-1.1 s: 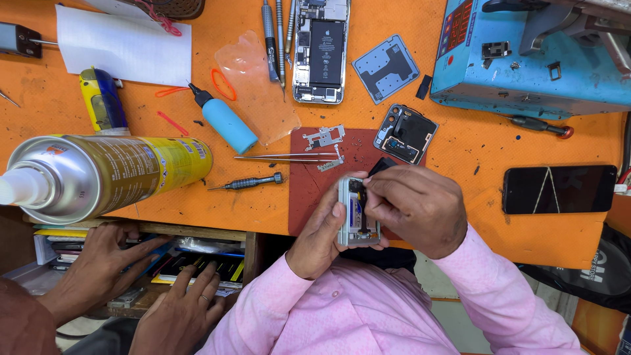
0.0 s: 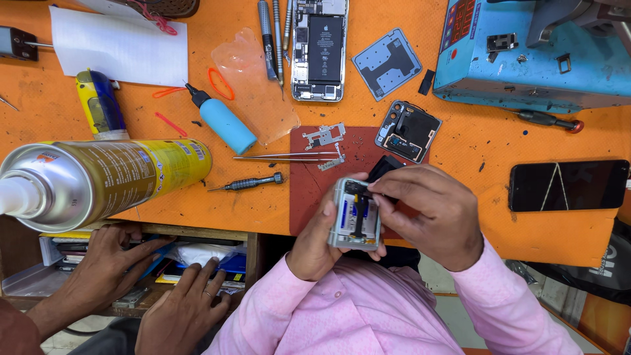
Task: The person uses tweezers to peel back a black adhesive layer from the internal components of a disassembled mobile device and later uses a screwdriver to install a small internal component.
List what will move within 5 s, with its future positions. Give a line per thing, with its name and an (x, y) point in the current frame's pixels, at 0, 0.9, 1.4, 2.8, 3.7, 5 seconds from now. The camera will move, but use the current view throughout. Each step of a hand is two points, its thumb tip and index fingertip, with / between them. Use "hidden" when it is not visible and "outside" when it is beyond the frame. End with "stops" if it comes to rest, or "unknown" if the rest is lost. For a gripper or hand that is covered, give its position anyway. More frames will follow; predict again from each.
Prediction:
opened light-green folding phone: (356, 215) (359, 213) (360, 213) (343, 229) (338, 221) (350, 233)
small black speaker module: (357, 187) (357, 186) (359, 186) (397, 147) (374, 169) (371, 179)
left hand: (322, 200)/(363, 176) (334, 200)/(366, 176) (337, 201)/(369, 179) (308, 219)/(354, 188) (295, 204)/(351, 175) (326, 243)/(357, 187)
right hand: (378, 197)/(381, 184) (371, 197)/(371, 183) (371, 197)/(374, 187) (400, 153)/(402, 141) (388, 173)/(391, 163) (364, 259)/(367, 247)

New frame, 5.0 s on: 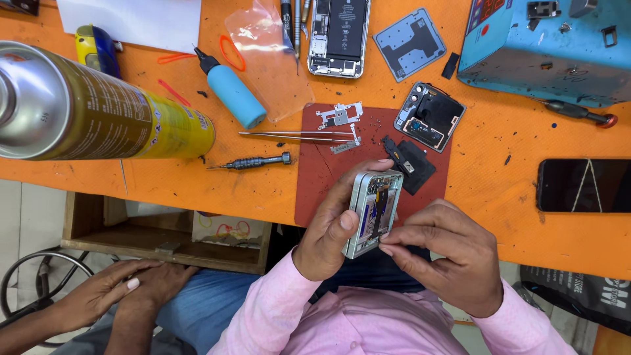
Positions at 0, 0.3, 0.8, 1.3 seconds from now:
left hand: (348, 217)/(381, 166) (352, 221)/(383, 169) (354, 217)/(387, 169) (335, 200)/(381, 163)
right hand: (386, 251)/(391, 234) (385, 254)/(389, 239) (389, 250)/(391, 236) (406, 250)/(412, 234)

